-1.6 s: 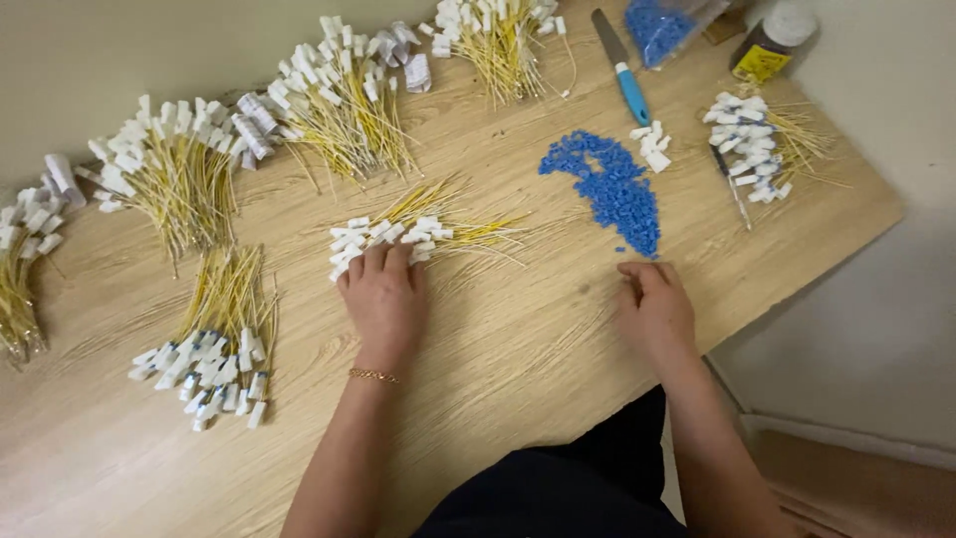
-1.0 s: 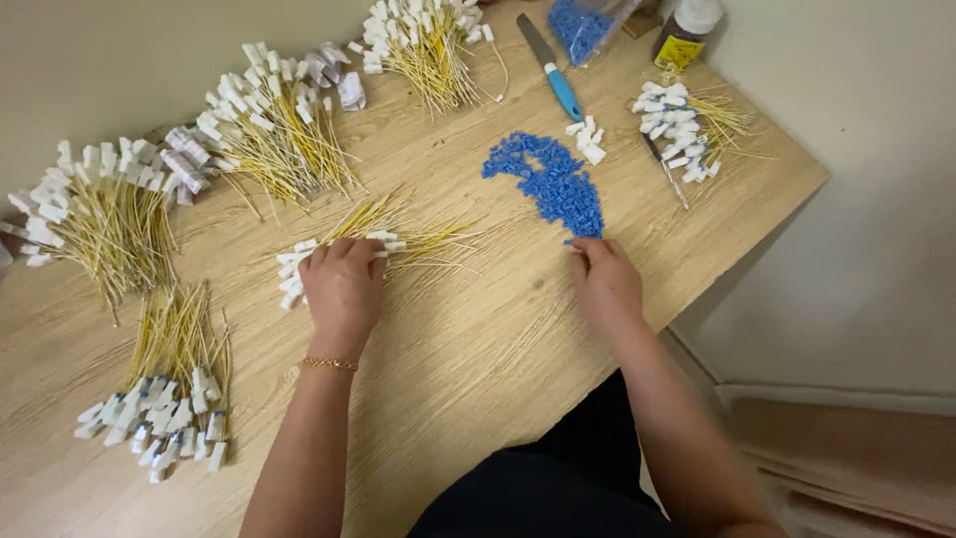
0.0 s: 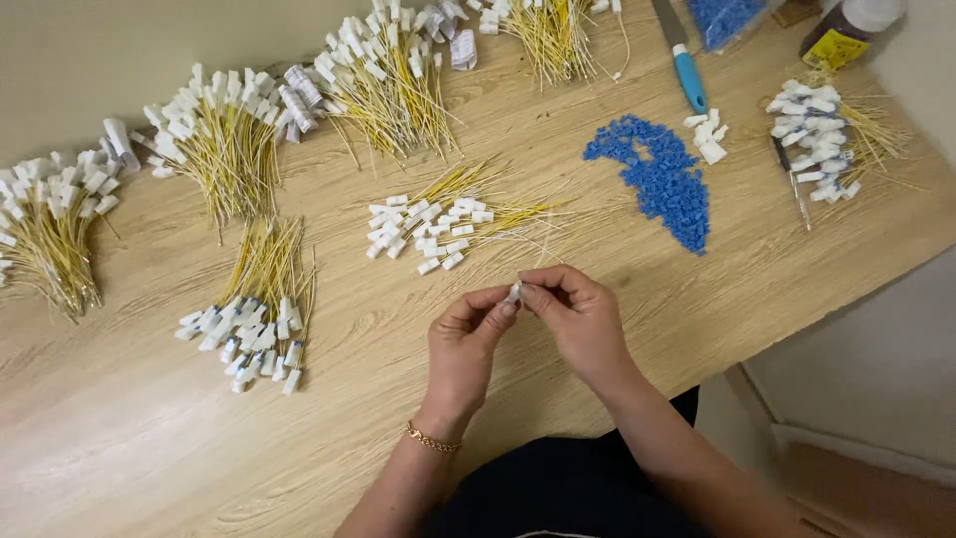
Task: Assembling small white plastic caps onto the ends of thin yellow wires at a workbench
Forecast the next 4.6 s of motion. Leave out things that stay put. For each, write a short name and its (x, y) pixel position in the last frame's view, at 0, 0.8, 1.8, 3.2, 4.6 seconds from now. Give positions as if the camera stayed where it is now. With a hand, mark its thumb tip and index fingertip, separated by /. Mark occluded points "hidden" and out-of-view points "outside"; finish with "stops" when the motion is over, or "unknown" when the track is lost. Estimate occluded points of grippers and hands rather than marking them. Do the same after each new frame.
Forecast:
yellow wire with white cap: (514, 293) (511, 297) (479, 329) stops
yellow wire with white cap: hidden hidden hidden (477, 296) (507, 298)
left hand: (513, 305)/(506, 287) (509, 303)/(505, 293) (488, 229)/(483, 221) (462, 299)/(467, 286) (496, 305)/(499, 291)
right hand: (521, 290)/(523, 277) (517, 314)/(512, 290) (689, 273)/(686, 258) (632, 285)/(646, 269) (532, 307)/(533, 292)

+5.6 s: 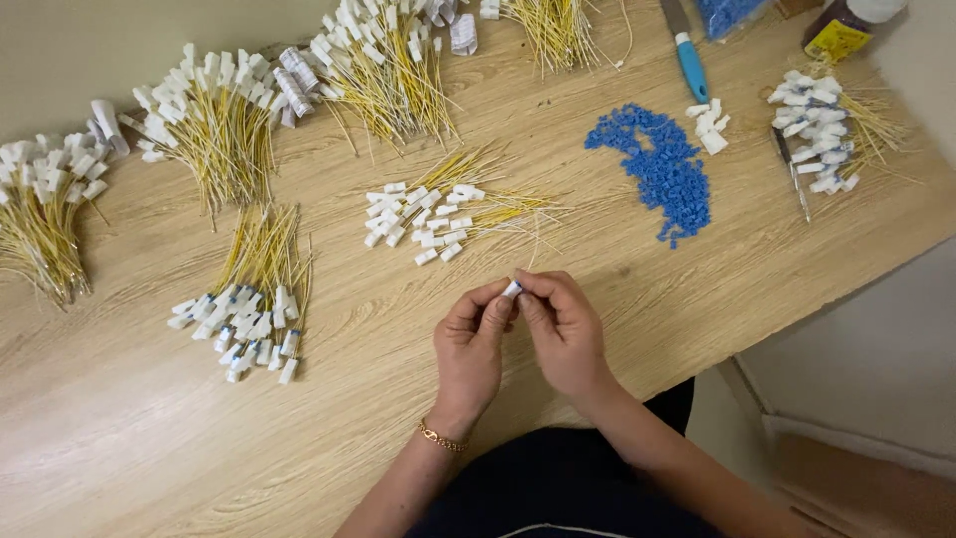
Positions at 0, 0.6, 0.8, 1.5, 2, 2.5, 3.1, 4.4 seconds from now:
yellow wire with white cap: (512, 288) (504, 297) (484, 320) stops
yellow wire with white cap: hidden hidden hidden hidden (447, 254) (490, 275) (502, 282) (511, 288)
small blue plastic clip: hidden hidden hidden hidden hidden (553, 265) (532, 281) (518, 276)
left hand: (506, 298)/(508, 282) (501, 299)/(496, 290) (440, 256)/(442, 249) (463, 200)/(464, 181) (444, 260)/(446, 244) (482, 285)/(484, 268) (489, 288)/(493, 272) (511, 297)/(508, 275)
right hand: (524, 293)/(516, 277) (525, 312)/(517, 289) (578, 285)/(572, 263) (666, 248)/(671, 238) (655, 239)/(664, 239) (558, 263)/(552, 260) (539, 282)/(530, 272) (520, 284)/(520, 270)

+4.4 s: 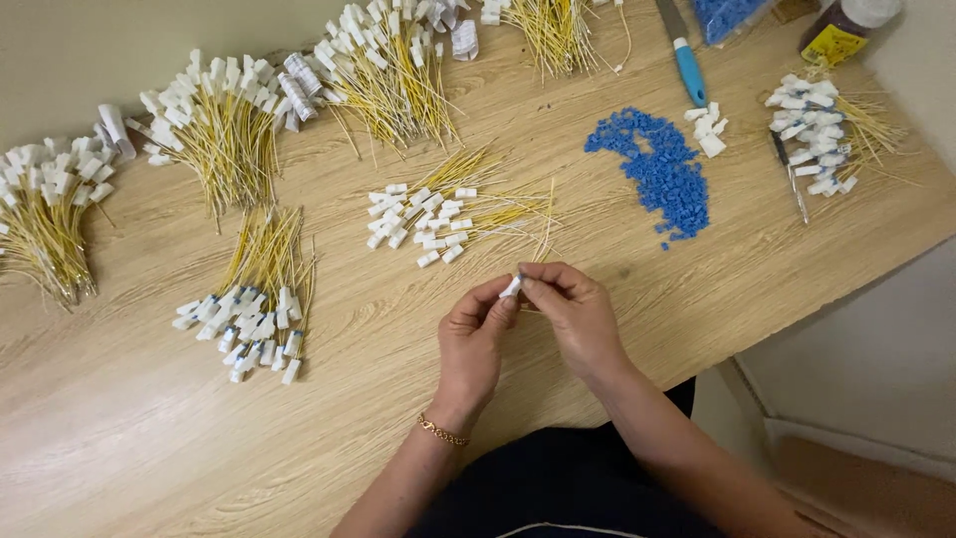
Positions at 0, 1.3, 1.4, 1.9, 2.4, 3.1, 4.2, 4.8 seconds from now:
yellow wire with white cap: hidden hidden hidden hidden hidden (439, 251) (501, 269) (485, 289)
small blue plastic clip: hidden hidden hidden hidden hidden hidden (509, 258) (493, 286)
left hand: (513, 296)/(510, 274) (509, 291)/(511, 275) (511, 291)/(511, 276) (490, 292)/(486, 285) (461, 251)/(457, 238) (425, 239)/(439, 243) (493, 279)/(503, 260) (483, 297)/(488, 284)
right hand: (522, 283)/(522, 269) (519, 311)/(518, 270) (516, 317)/(518, 272) (539, 312)/(540, 269) (659, 251)/(672, 249) (574, 266)/(570, 254) (514, 278)/(508, 258) (633, 259)/(639, 251)

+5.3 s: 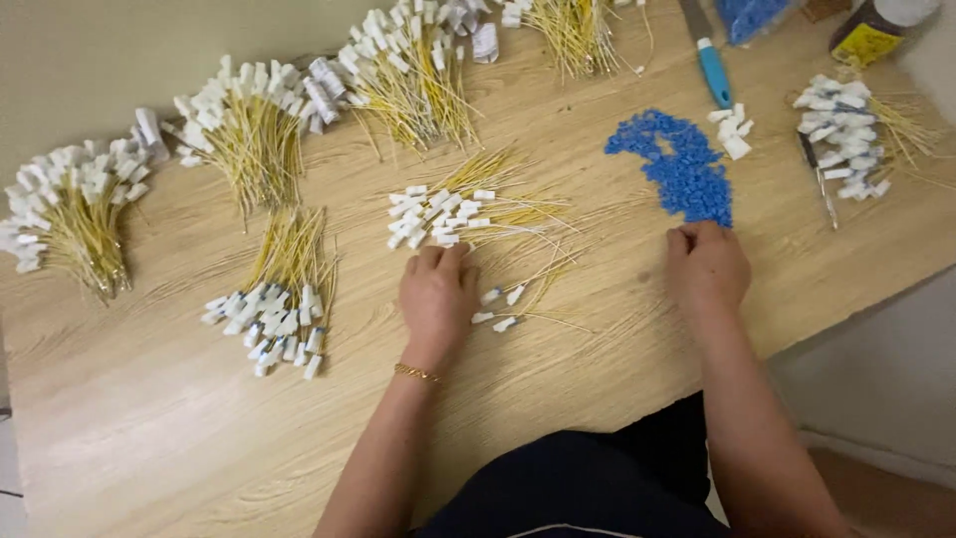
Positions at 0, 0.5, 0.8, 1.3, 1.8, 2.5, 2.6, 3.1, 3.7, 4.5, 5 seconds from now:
yellow wire with white cap: hidden hidden (470, 258) (470, 258) (467, 257) (498, 281) (500, 284) (506, 278) (498, 303) stops
yellow wire with white cap: hidden hidden hidden hidden hidden (436, 249) (436, 249) (436, 249) (436, 249) (470, 278) (481, 272)
small blue plastic clip: hidden hidden hidden hidden hidden hidden hidden (512, 274) (510, 285) (507, 300) (507, 300)
left hand: (469, 270)/(464, 251) (468, 241)/(464, 231) (461, 229)/(461, 218) (454, 251)/(449, 238) (469, 266)/(463, 257) (505, 291)/(499, 268) (510, 292)/(504, 270) (501, 286)/(501, 272) (485, 280)/(477, 261) (467, 295)/(466, 276) (476, 279)/(473, 264)
right hand: (674, 234)/(685, 238) (634, 249)/(631, 238) (619, 258)/(610, 244) (621, 259)/(618, 249) (576, 267)/(576, 271) (507, 273)/(512, 268) (505, 271)/(511, 268) (515, 286)/(509, 272) (584, 283)/(583, 260) (691, 242)/(693, 238) (678, 242)/(683, 238)

